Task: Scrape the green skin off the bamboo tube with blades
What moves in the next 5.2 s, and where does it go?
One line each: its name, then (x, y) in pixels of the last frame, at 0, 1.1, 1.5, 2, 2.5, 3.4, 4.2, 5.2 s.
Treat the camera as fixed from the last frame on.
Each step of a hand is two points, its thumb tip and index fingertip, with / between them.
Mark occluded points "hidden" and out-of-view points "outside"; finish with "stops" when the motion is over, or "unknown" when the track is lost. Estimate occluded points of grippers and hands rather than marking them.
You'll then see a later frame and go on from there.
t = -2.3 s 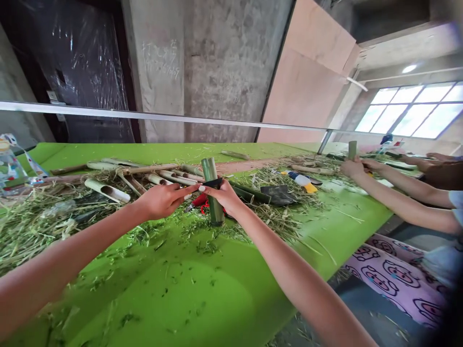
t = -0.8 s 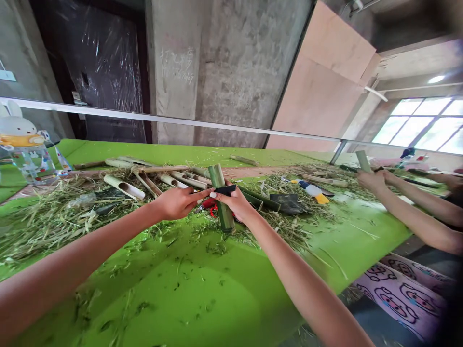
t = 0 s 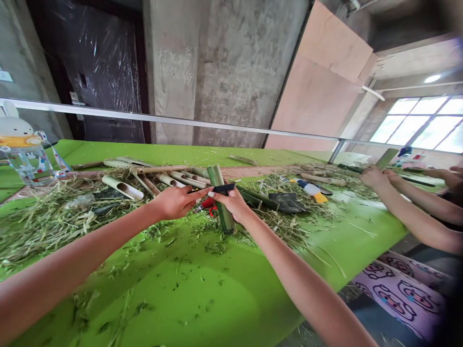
green bamboo tube: (221, 200) (227, 205) (225, 201) (223, 197) (227, 197) (229, 200) (232, 203) (231, 198)
yellow-handled knife with black blade: (207, 191) (206, 176) (211, 186) (212, 191) (213, 187) (213, 184) (211, 183) (215, 184)
left hand: (194, 200)/(208, 189) (196, 190)/(209, 175) (197, 197)/(211, 185) (197, 201)/(211, 190) (198, 198)/(213, 187) (197, 194)/(211, 184) (198, 192)/(212, 180) (201, 194)/(215, 184)
right hand: (209, 193)/(211, 189) (212, 182)/(217, 193) (212, 187)/(214, 188) (214, 193)/(217, 185) (214, 187)/(217, 188) (213, 186)/(214, 190) (215, 186)/(220, 193) (217, 187)/(221, 193)

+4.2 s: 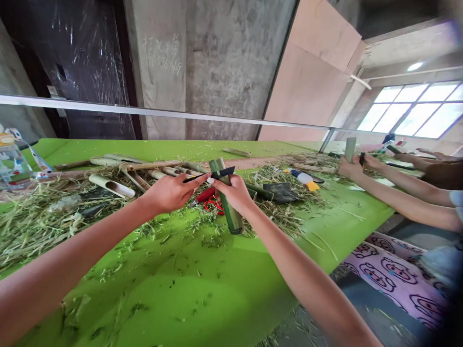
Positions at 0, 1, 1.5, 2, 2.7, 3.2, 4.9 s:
green bamboo tube: (226, 197) (225, 191) (225, 194) (225, 196) (224, 199) (224, 194) (211, 189)
yellow-handled knife with black blade: (204, 176) (208, 177) (207, 175) (199, 164) (200, 166) (171, 139) (141, 186)
left hand: (191, 187)/(205, 174) (194, 189)/(208, 178) (194, 187)/(206, 175) (189, 176)/(203, 161) (190, 179)/(202, 164) (174, 147)/(171, 135) (166, 193)/(157, 194)
right hand: (208, 180)/(213, 187) (210, 181)/(215, 187) (209, 176)/(216, 187) (209, 178)/(215, 184) (209, 176)/(216, 185) (214, 175)/(217, 183) (224, 153)/(220, 162)

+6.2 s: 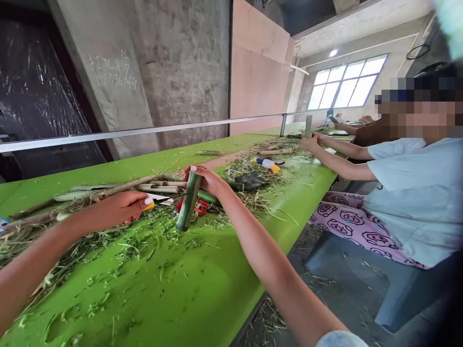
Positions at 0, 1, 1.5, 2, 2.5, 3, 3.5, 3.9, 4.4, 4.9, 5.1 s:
green bamboo tube: (188, 200) (176, 199) (195, 194) (200, 190) (201, 194) (202, 196) (170, 175) (169, 180) (166, 181) (177, 197) (178, 198)
yellow-handled knife with black blade: (143, 204) (156, 187) (168, 180) (177, 178) (175, 178) (170, 166) (143, 166) (137, 170) (130, 165) (76, 95) (133, 160)
left hand: (150, 205)/(144, 215) (155, 192)/(151, 188) (175, 184)/(166, 187) (185, 180)/(175, 186) (183, 180)/(173, 186) (179, 166)/(170, 179) (153, 164)/(146, 175) (147, 168)/(139, 181) (140, 163)/(134, 177) (96, 97)/(104, 126) (143, 159)/(126, 163)
right hand: (193, 169)/(189, 170) (175, 185)/(171, 183) (180, 179)/(184, 181) (186, 174)/(189, 176) (184, 173)/(190, 179) (186, 171)/(192, 177) (151, 162)/(159, 159) (145, 162)/(155, 168) (138, 160)/(149, 167) (159, 183)/(166, 180) (161, 187)/(166, 182)

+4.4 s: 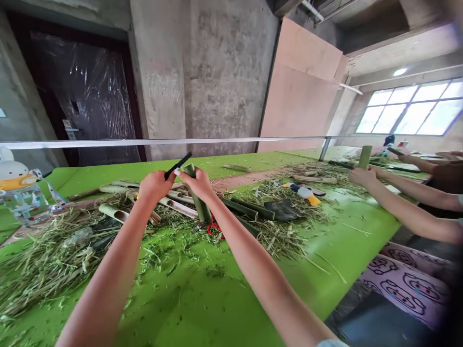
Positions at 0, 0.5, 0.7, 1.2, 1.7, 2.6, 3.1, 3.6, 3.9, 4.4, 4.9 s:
green bamboo tube: (198, 196) (207, 215) (209, 217) (202, 220) (206, 226) (207, 220) (204, 223) (199, 227) (202, 232) (203, 239) (204, 228)
yellow-handled knife with black blade: (169, 173) (147, 115) (177, 174) (173, 206) (173, 206) (157, 194) (172, 212) (171, 213) (173, 211) (173, 212) (169, 203)
left hand: (178, 173)/(168, 184) (163, 119)/(159, 139) (187, 176)/(169, 174) (175, 212)/(168, 205) (174, 213)/(167, 207) (167, 197)/(159, 207) (177, 217)/(169, 218) (175, 218)/(168, 217) (176, 219)/(167, 215) (179, 216)/(170, 215) (171, 209)/(164, 207)
right hand: (178, 172)/(185, 179) (193, 198)/(199, 195) (194, 203)/(198, 198) (190, 212)/(191, 206) (185, 207)/(192, 216) (188, 206)/(195, 205) (185, 216)/(190, 208) (182, 218)/(187, 207) (182, 216)/(188, 215) (183, 210)/(189, 212) (186, 212)/(194, 205)

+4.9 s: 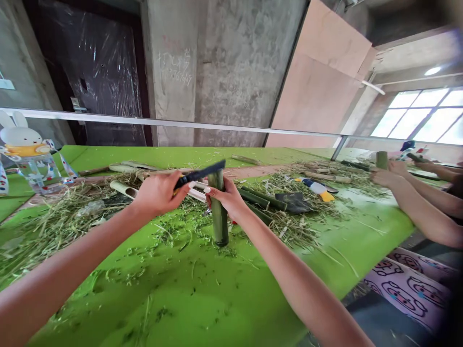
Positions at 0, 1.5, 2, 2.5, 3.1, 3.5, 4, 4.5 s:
green bamboo tube: (218, 207) (220, 210) (220, 211) (214, 218) (199, 245) (197, 248) (198, 248) (206, 240)
yellow-handled knife with black blade: (182, 180) (159, 156) (149, 199) (133, 265) (130, 257) (134, 257) (137, 254) (146, 234)
left hand: (186, 186)/(176, 184) (173, 162)/(159, 175) unknown
right hand: (202, 189)/(208, 184) (198, 192)/(203, 186) (198, 199)/(200, 193) (196, 205)/(195, 192) (176, 246)/(171, 209) (172, 241)/(174, 226) (172, 235)/(179, 228) (181, 221)/(191, 219)

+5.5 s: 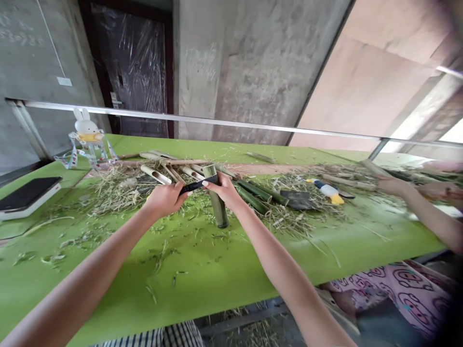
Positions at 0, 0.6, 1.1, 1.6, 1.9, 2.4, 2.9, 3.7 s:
green bamboo tube: (216, 197) (217, 198) (216, 200) (215, 205) (216, 203) (218, 203) (218, 205) (223, 205)
right hand: (203, 183)/(205, 178) (201, 182)/(208, 179) (201, 182)/(209, 183) (197, 187)/(205, 192) (198, 183)/(204, 184) (200, 188)/(207, 181) (201, 181)/(207, 185) (203, 187)/(209, 187)

